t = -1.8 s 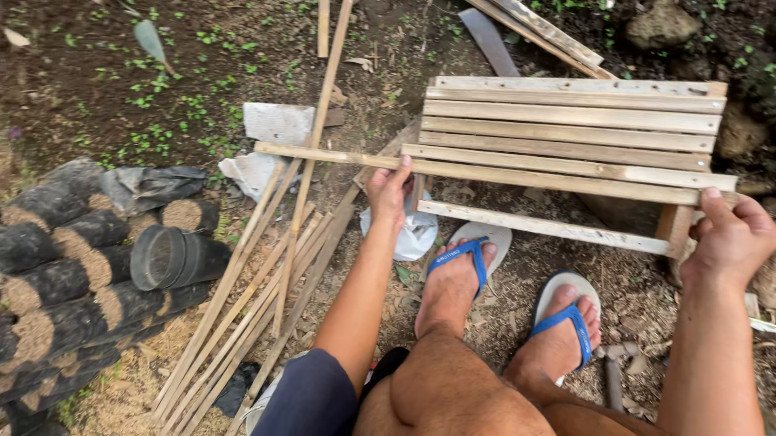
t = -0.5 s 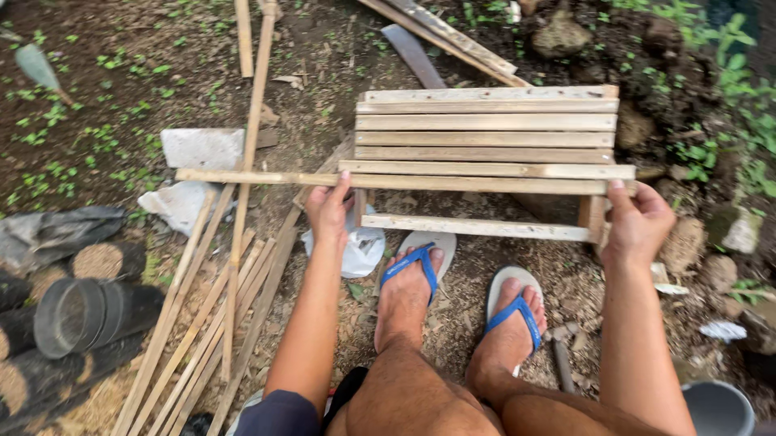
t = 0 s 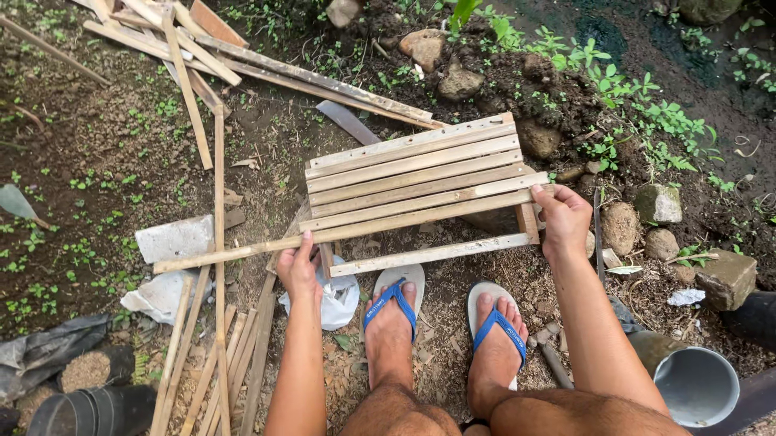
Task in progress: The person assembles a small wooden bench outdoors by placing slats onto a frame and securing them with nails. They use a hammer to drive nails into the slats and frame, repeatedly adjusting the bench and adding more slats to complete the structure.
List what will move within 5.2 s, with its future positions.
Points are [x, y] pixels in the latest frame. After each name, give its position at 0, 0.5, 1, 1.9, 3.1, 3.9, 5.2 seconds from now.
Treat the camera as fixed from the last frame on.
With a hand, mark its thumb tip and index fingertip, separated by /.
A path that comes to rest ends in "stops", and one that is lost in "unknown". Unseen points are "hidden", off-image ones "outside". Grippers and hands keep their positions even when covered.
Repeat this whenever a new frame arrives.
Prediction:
left hand: [304, 234]/[307, 235] [298, 235]/[299, 235] [299, 233]/[301, 234] [308, 221]/[285, 231] [473, 220]/[479, 202] [503, 203]/[502, 197] [507, 201]/[504, 193]
right hand: [532, 187]/[533, 188] [526, 189]/[528, 190] [528, 188]/[527, 189] [515, 180]/[528, 196] [520, 192]/[522, 192] [522, 193]/[523, 194] [511, 199]/[516, 190]

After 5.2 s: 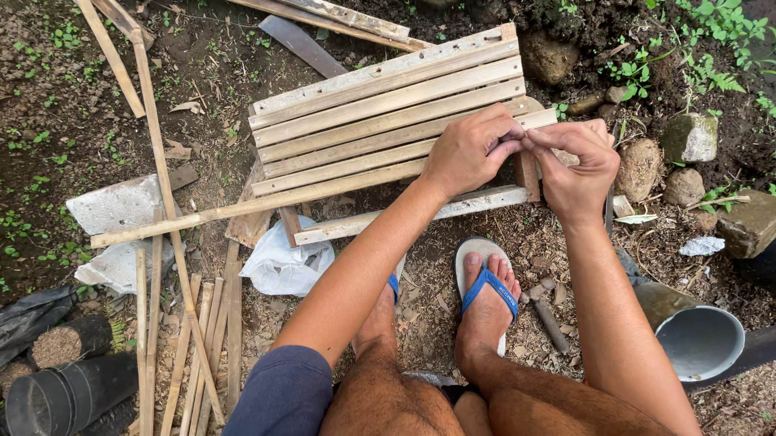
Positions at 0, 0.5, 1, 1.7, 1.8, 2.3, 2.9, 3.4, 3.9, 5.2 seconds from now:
hammer: [547, 319] [547, 319] [550, 318] [598, 187] [605, 160] [574, 149] [587, 162] [584, 158] [568, 164] [564, 158]
left hand: [522, 146]/[517, 136] [523, 146]/[520, 146] [525, 146]/[524, 145] [530, 143]/[529, 143] [529, 142]/[529, 142] [530, 145]/[528, 146] [532, 144]/[531, 144] [529, 144]/[531, 142] [516, 135]/[513, 138] [511, 134]/[509, 138]
right hand: [526, 142]/[533, 132] [598, 155]/[604, 131] [534, 330]/[557, 321] [597, 216]/[600, 192] [598, 179]/[611, 148] [582, 174]/[590, 134] [593, 185]/[603, 151] [587, 187]/[597, 153] [587, 188]/[595, 154] [589, 180]/[601, 142]

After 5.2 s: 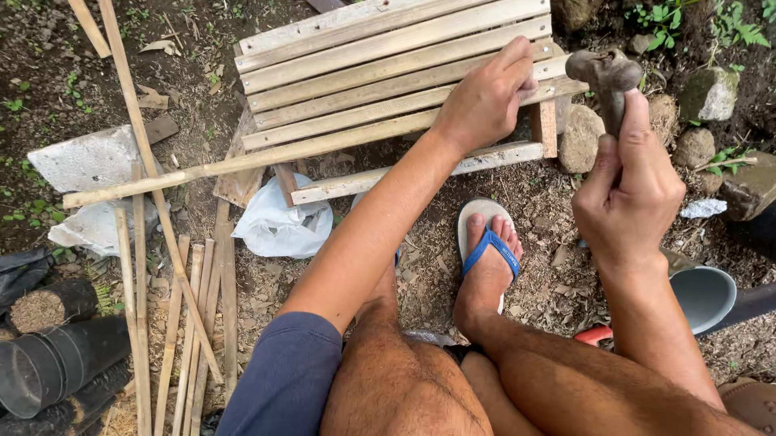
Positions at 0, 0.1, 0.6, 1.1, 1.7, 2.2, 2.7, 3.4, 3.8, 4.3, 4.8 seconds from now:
long wooden slat: [327, 143] [328, 142] [326, 141] [323, 143] [326, 141] [327, 143] [326, 146] [326, 143] [309, 146] [354, 121] [351, 125]
hammer: [610, 103] [604, 106] [582, 106] [608, 107] [614, 100] [615, 101] [600, 107] [579, 105] [563, 212] [547, 219] [547, 219]
left hand: [523, 84]/[521, 89] [523, 85]/[521, 88] [532, 85]/[525, 90] [529, 85]/[522, 89] [522, 87]/[524, 77] [521, 88]/[517, 90] [522, 88]/[517, 92] [522, 88]/[518, 89] [454, 97]/[447, 93] [265, 156]/[265, 153] [277, 145]/[284, 140]
right hand: [610, 135]/[630, 92] [609, 140]/[628, 101] [594, 141]/[607, 97] [617, 146]/[634, 104] [612, 142]/[628, 103] [608, 139]/[624, 96] [593, 141]/[600, 95] [594, 137]/[608, 91] [567, 228]/[578, 212] [561, 111]/[569, 96] [540, 114]/[545, 112]

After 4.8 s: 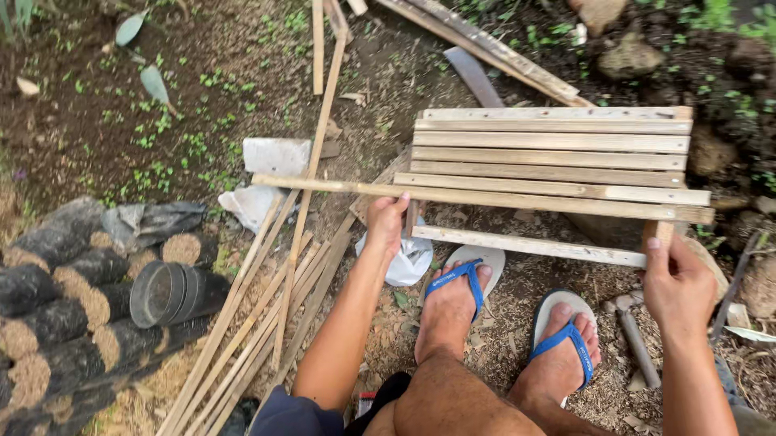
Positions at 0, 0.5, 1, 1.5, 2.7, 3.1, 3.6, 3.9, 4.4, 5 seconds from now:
small slatted wooden bench: [548, 177] [719, 188] outside outside outside stops
long wooden slat: [478, 197] [560, 187] [670, 235] [682, 264] [697, 260] [705, 262] [709, 264] [709, 265] [710, 265] [738, 276]
left hand: [407, 194]/[413, 192] [510, 178]/[516, 171] [625, 215]/[629, 211] [646, 241]/[644, 234] [632, 236]/[629, 230] [634, 235]/[629, 229] [638, 239]/[636, 234] [636, 238]/[632, 233] [634, 238]/[630, 234] [633, 243]/[610, 236]
right hand: [657, 241]/[660, 240] outside outside outside [712, 288]/[743, 273] [713, 286]/[743, 272] [710, 286]/[735, 274] [710, 286]/[734, 274] [708, 284]/[737, 271] [658, 273]/[683, 250]

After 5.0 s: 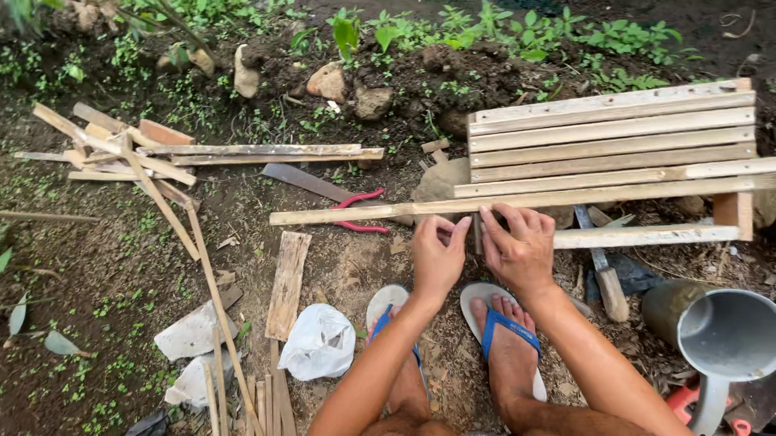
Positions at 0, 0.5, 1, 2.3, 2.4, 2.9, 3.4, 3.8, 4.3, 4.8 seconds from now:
long wooden slat: [529, 200] [524, 203] [487, 206] [486, 207] [502, 204] [518, 200] [491, 199] [486, 201] [492, 205] [492, 204]
small metal nail: hidden hidden hidden hidden hidden [561, 242] [487, 201] stops
left hand: [463, 219]/[449, 224] [473, 208]/[444, 197] [456, 209]/[443, 187] [441, 208]/[431, 190] [442, 209]/[437, 190] [475, 204]/[471, 200] [476, 207]/[473, 191] [481, 213]/[474, 200] [482, 212]/[470, 208] [481, 209]/[470, 207]
right hand: [486, 232]/[482, 208] [485, 240]/[482, 211] [529, 264]/[539, 240] [642, 330]/[645, 329] [648, 328]/[651, 331] [549, 242]/[555, 234] [494, 205]/[494, 208] [491, 210]/[490, 211] [536, 301]/[547, 280] [552, 312]/[560, 302]

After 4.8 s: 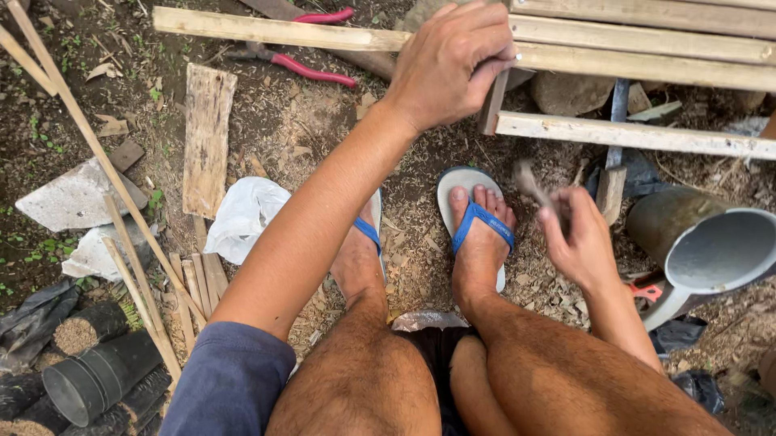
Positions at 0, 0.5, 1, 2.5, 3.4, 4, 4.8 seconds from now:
hammer: [541, 197] [562, 95] [560, 93] [588, 106] [587, 125] [567, 115] [557, 107]
left hand: [506, 62]/[492, 55] [507, 61]/[493, 58] [504, 63]/[495, 58] [507, 69]/[503, 59] [483, 64]/[448, 56] [483, 60]/[450, 56] [483, 67]/[446, 54]
right hand: [543, 209]/[554, 199] [572, 102]/[582, 62] [565, 117]/[582, 73] [566, 120]/[579, 79] [553, 134]/[588, 125] [536, 120]/[566, 113] [565, 130]/[571, 104]

